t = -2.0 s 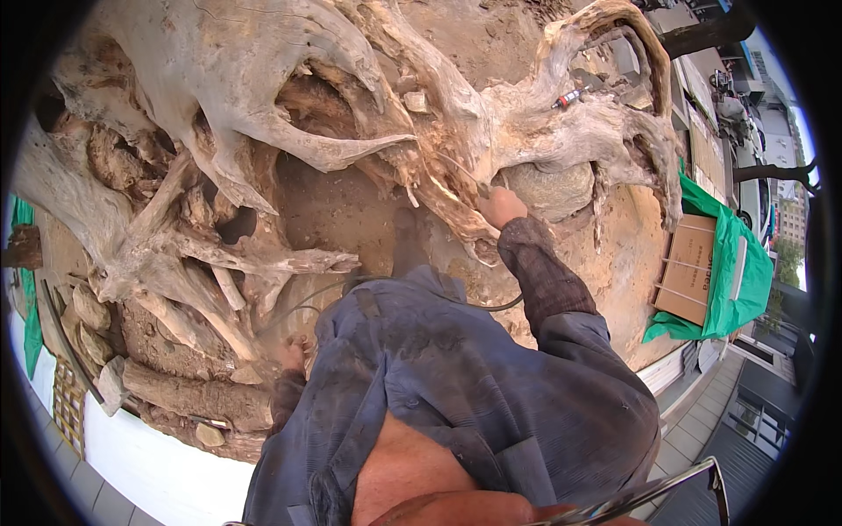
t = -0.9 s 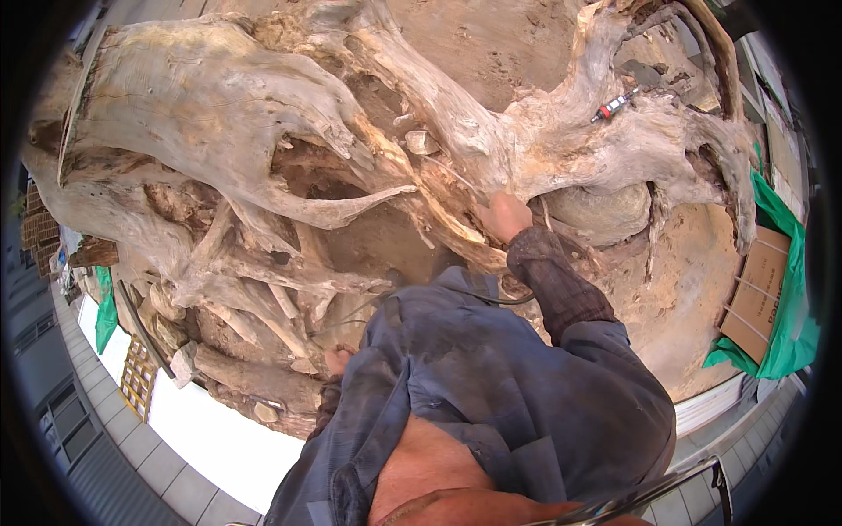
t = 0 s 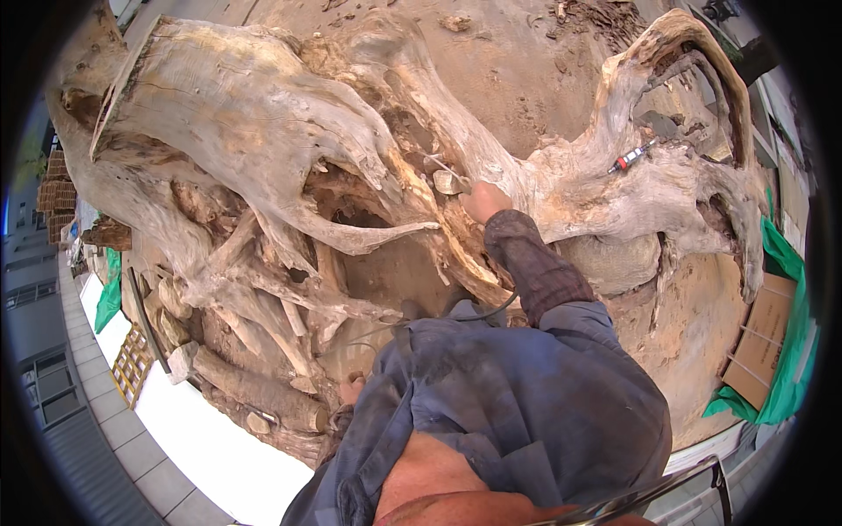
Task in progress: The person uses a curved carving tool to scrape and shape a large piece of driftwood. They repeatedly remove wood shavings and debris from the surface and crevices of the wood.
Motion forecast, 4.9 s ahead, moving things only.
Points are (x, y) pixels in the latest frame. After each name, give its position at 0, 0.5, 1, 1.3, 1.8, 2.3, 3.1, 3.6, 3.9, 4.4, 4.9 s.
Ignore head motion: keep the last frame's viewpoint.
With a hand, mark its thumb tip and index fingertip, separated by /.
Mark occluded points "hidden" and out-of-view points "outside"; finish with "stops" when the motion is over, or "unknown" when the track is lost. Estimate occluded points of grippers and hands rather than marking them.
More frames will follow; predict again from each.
air blow gun with long curved metal nozzle and hose: (464, 185) (432, 143) (441, 132) (443, 141) (435, 145) (436, 140) (465, 159) (456, 172) (478, 199) (491, 210) (479, 205)
left hand: (360, 378)/(360, 374) (363, 391)/(363, 386) (323, 349)/(318, 339) (280, 216)/(272, 198) (284, 93)/(278, 79) (299, 102)/(302, 93) stops
right hand: (462, 195)/(474, 194) (426, 155)/(436, 152) (439, 143)/(449, 142) (434, 151)/(453, 154) (426, 154)/(440, 162) (431, 147)/(447, 156) (460, 162)/(474, 170) (453, 176)/(467, 185) (475, 203)/(486, 208) (482, 211)/(489, 218) (473, 210)/(475, 217)

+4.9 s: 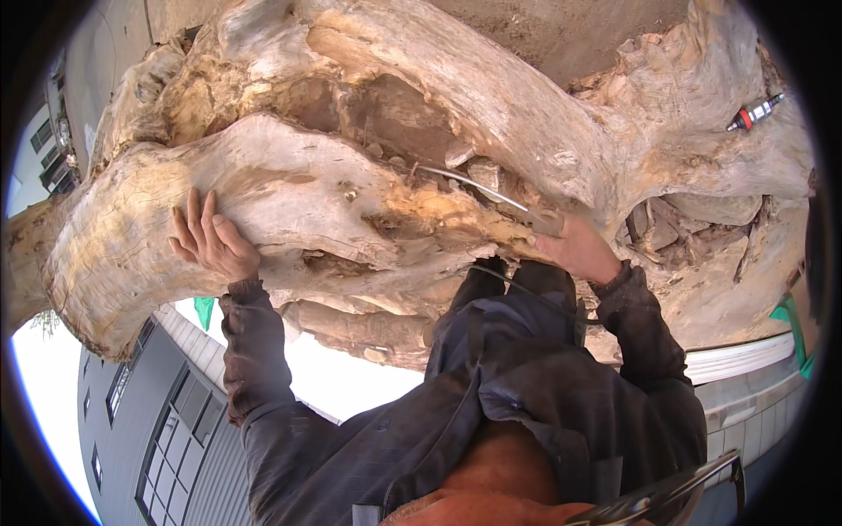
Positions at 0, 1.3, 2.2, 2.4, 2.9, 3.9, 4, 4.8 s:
air blow gun with long curved metal nozzle and hose: (542, 220) (557, 227) (554, 218) (541, 194) (551, 204) (528, 204) (526, 198) (560, 179)
right hand: (533, 243)/(538, 235) (548, 246)/(558, 224) (546, 238)/(544, 217) (534, 218)/(530, 198) (543, 224)/(538, 203) (526, 223)/(522, 204) (523, 218)/(518, 201) (546, 196)/(541, 189)

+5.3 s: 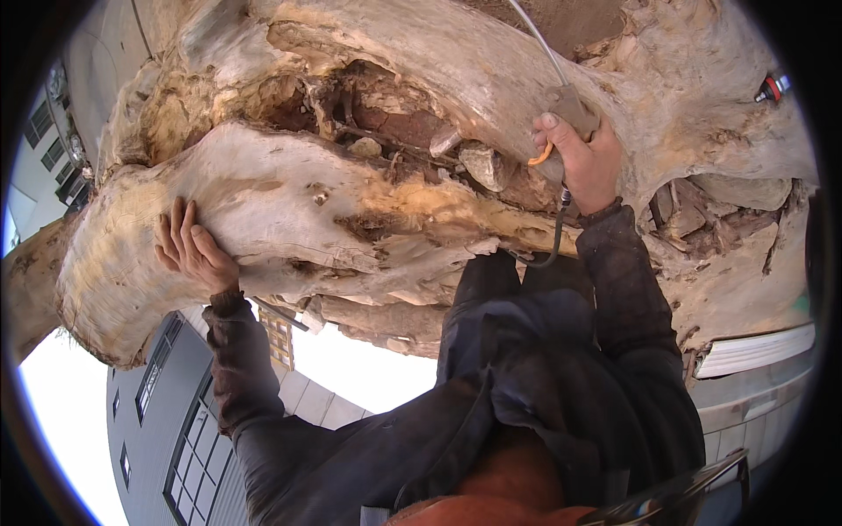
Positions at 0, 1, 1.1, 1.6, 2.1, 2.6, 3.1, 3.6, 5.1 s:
left hand: (201, 221)/(196, 195) (399, 128)/(403, 116) (398, 144)/(409, 124) (379, 125)/(394, 111) (299, 77)/(290, 34) (408, 144)/(420, 139) (402, 148)/(411, 138) (368, 107)/(373, 97) (357, 135)/(359, 131)

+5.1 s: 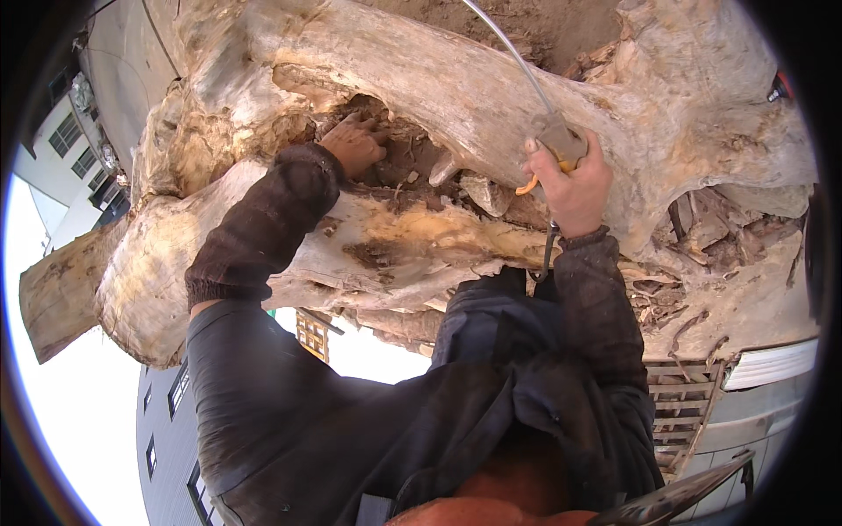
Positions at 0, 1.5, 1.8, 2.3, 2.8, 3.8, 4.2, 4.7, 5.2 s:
air blow gun with long curved metal nozzle and hose: (555, 137) (551, 146) (554, 152) (559, 168) (568, 172) (565, 161) (561, 154) (559, 134) (612, 183)
left hand: (370, 161)/(372, 157) (372, 143)/(372, 133) (368, 161)/(371, 152) (321, 146)/(336, 147) (389, 198)/(388, 198) (403, 175)/(418, 172) (415, 176)/(437, 160) (390, 206)/(398, 191) (481, 211)/(472, 193)
right hand: (532, 147)/(550, 135) (525, 157)/(552, 137) (526, 160)/(553, 137) (526, 175)/(559, 152) (530, 180)/(564, 154) (529, 168)/(561, 145) (530, 162)/(558, 141) (533, 144)/(550, 130) (591, 192)/(582, 180)

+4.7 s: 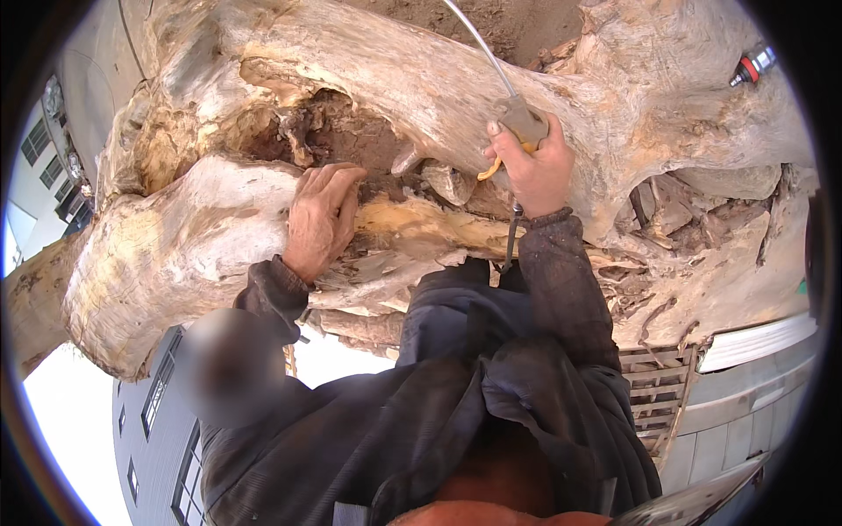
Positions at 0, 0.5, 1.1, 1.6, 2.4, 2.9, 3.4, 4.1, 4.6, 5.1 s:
air blow gun with long curved metal nozzle and hose: (520, 120) (574, 163) (616, 288) (574, 273) (556, 259) (540, 251) (469, 189) (463, 204) (451, 228) (449, 236)
left hand: (352, 197)/(360, 182) (442, 203)/(433, 186) (298, 251)/(286, 239) (201, 212)/(184, 201) (194, 199)/(196, 195) (186, 211)/(182, 206) (187, 217)/(183, 208) stops
right hand: (494, 129)/(510, 118) (554, 172)/(544, 163) (593, 304)/(601, 282) (558, 293)/(572, 265) (543, 275)/(558, 250) (525, 271)/(549, 250) (470, 218)/(498, 205) (466, 224)/(497, 218) (475, 243)/(482, 236) (461, 253)/(475, 251)

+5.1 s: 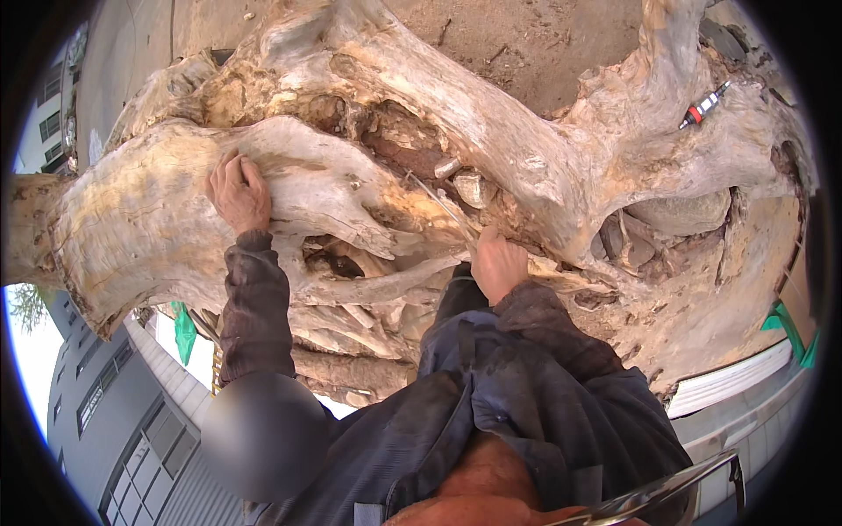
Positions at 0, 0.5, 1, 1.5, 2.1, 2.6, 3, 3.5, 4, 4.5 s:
air blow gun with long curved metal nozzle and hose: (470, 234) (473, 225) (463, 233) (472, 225) (468, 193) (460, 183) (437, 152) (425, 129) stops
right hand: (477, 249)/(490, 248) (477, 236)/(493, 237) (456, 242)/(473, 242) (467, 236)/(482, 229) (466, 212)/(473, 213) (458, 197)/(470, 199) (435, 170)/(461, 170) (425, 149)/(449, 146) stops

